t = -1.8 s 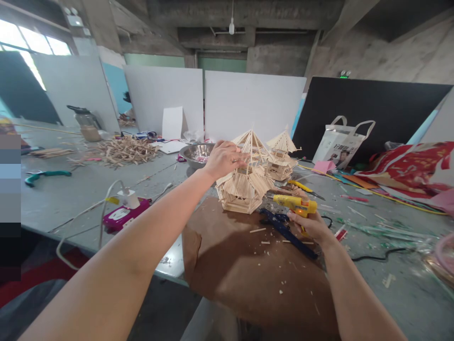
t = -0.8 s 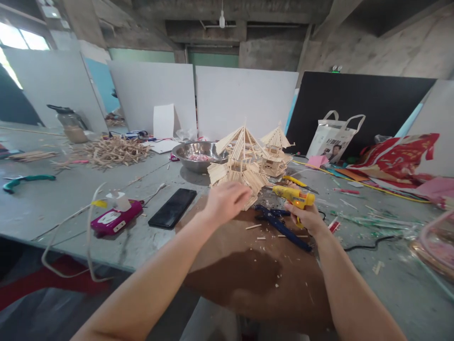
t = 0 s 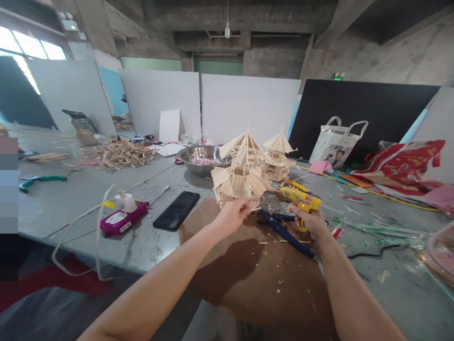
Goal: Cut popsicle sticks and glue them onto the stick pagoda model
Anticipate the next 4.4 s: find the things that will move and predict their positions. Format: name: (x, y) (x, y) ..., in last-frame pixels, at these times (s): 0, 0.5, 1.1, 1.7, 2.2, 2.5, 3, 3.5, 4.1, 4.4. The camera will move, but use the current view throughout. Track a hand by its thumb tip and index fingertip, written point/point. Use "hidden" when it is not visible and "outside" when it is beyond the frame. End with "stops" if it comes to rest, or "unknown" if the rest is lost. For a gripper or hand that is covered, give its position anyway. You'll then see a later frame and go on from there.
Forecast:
yellow hot glue gun: (304, 201) (303, 202) (304, 201) (305, 199) (322, 205) (318, 210) (315, 210) (311, 215) (320, 218) (320, 218)
short wooden stick piece: (251, 209) (229, 169) (234, 167) (236, 165) (264, 221) (259, 225) hidden hidden hidden hidden
left hand: (248, 211)/(249, 214) (233, 169)/(229, 170) (242, 166)/(235, 165) (243, 167)/(235, 164) (257, 227)/(259, 227) (254, 232)/(254, 233) (259, 233)/(257, 234) stops
right hand: (291, 207)/(294, 206) (290, 207)/(293, 207) (292, 207)/(293, 205) (292, 206)/(295, 205) (314, 199)/(316, 204) (315, 203)/(312, 206) (314, 203)/(310, 215) (307, 206)/(313, 214) (290, 210)/(289, 210) (285, 207)/(283, 208)

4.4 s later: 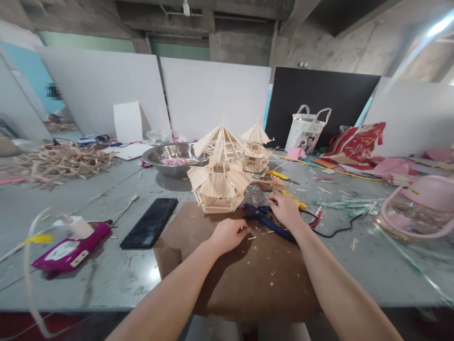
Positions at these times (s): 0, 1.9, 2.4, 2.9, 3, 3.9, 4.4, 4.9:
long wooden chopstick: hidden hidden hidden hidden hidden hidden (267, 159) (264, 190)
long wooden chopstick: hidden hidden hidden hidden hidden hidden (267, 159) (264, 191)
clear green-printed chopstick wrapper: hidden hidden hidden hidden hidden hidden (265, 161) (262, 193)
left hand: (247, 230)/(245, 233) (250, 234)/(248, 236) (250, 233)/(246, 236) (248, 231)/(244, 236) (249, 231)/(245, 235) (246, 228)/(244, 233) (246, 222)/(245, 226) (248, 217)/(249, 222)

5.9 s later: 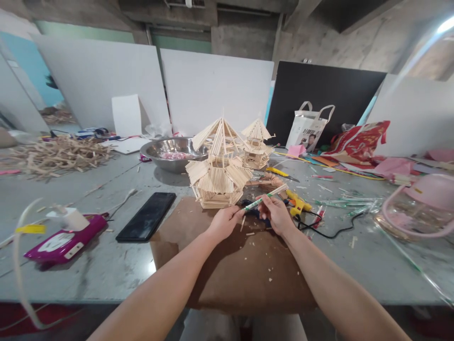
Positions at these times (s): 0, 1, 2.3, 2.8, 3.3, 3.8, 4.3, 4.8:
long wooden chopstick: (265, 198) (272, 198) (263, 194) hidden hidden hidden hidden (254, 204)
long wooden chopstick: (265, 199) (272, 199) (264, 194) (254, 207) (257, 209) (256, 210) (263, 206) (255, 205)
clear green-printed chopstick wrapper: (258, 202) (259, 203) (254, 215) (253, 223) stops
left hand: (244, 211)/(238, 221) (240, 210)/(236, 218) (240, 210)/(236, 217) (247, 209)/(244, 223) (247, 212)/(242, 225) (248, 213)/(241, 226) (247, 214)/(241, 224) (245, 211)/(245, 203)
right hand: (263, 197)/(257, 200) (302, 185)/(299, 190) (269, 197)/(264, 191) (256, 208)/(249, 204) (253, 212)/(248, 214) (252, 213)/(251, 217) (258, 206)/(256, 209) (283, 188)/(279, 199)

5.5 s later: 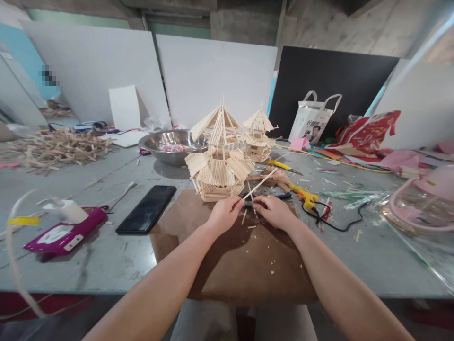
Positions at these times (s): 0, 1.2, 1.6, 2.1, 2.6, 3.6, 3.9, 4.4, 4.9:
blue cutting pliers: (261, 203) (266, 204) (279, 186) (303, 173) (286, 180) (283, 187) stops
long wooden chopstick: (260, 184) (256, 186) (255, 183) (256, 182) (240, 169) (212, 148) (204, 141) stops
long wooden chopstick: (251, 195) (249, 188) (249, 186) hidden hidden (239, 200) stops
left hand: (243, 202)/(242, 210) (241, 203)/(240, 211) (240, 201)/(240, 209) (241, 200)/(242, 208) (239, 195)/(237, 194) unknown
right hand: (254, 206)/(252, 205) (266, 213)/(267, 208) (278, 194)/(277, 188) (298, 180)/(303, 187) (285, 192)/(282, 188) (285, 191)/(275, 179) stops

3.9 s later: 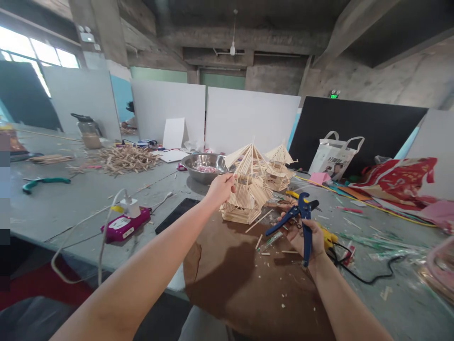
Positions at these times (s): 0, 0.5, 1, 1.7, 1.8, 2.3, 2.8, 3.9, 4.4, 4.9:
blue cutting pliers: (302, 214) (302, 214) (302, 215) (301, 214) (302, 214) (302, 214) (302, 213) (303, 214) (307, 213) (288, 215)
long wooden chopstick: (238, 168) (239, 168) (239, 167) (240, 167) (240, 168) (242, 167) (242, 167) (243, 168) (239, 169) (283, 193)
left hand: (234, 179)/(239, 180) (237, 179)/(241, 177) (234, 176)/(238, 176) (240, 175)/(241, 177) (240, 175)/(242, 177) (239, 174)/(243, 176) (239, 174)/(243, 177) (239, 174)/(244, 176) (236, 176)/(241, 179) (268, 211)/(270, 218)
right hand: (302, 221)/(293, 209) (303, 221)/(293, 208) (303, 221)/(293, 209) (301, 222)/(292, 209) (302, 222)/(292, 209) (303, 222)/(292, 208) (302, 222)/(291, 209) (303, 222)/(291, 209) (303, 222)/(295, 207) (284, 228)/(285, 207)

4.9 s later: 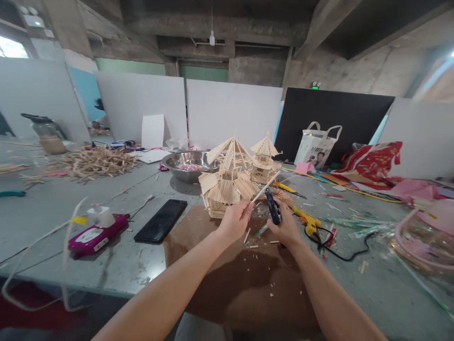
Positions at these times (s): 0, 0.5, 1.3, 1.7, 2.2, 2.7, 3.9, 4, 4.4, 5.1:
blue cutting pliers: (273, 207) (263, 216) (261, 218) (261, 218) (260, 218) (262, 217) (262, 218) stops
long wooden chopstick: (266, 187) (271, 202) (271, 205) stops
left hand: (253, 206)/(255, 213) (252, 219)/(255, 222) (251, 220)/(254, 224) (252, 218)/(252, 225) (250, 217)/(251, 224) (251, 218)/(252, 219) (255, 218)/(255, 228) (254, 217)/(254, 226) (252, 219)/(256, 222) (254, 222)/(253, 231)
right hand: (271, 221)/(270, 200) (267, 230)/(261, 208) (267, 230)/(260, 212) (266, 231)/(261, 214) (264, 230)/(261, 216) (265, 229)/(262, 214) (265, 231)/(260, 218) (265, 230)/(261, 217) (265, 230)/(260, 213) (265, 232)/(259, 217)

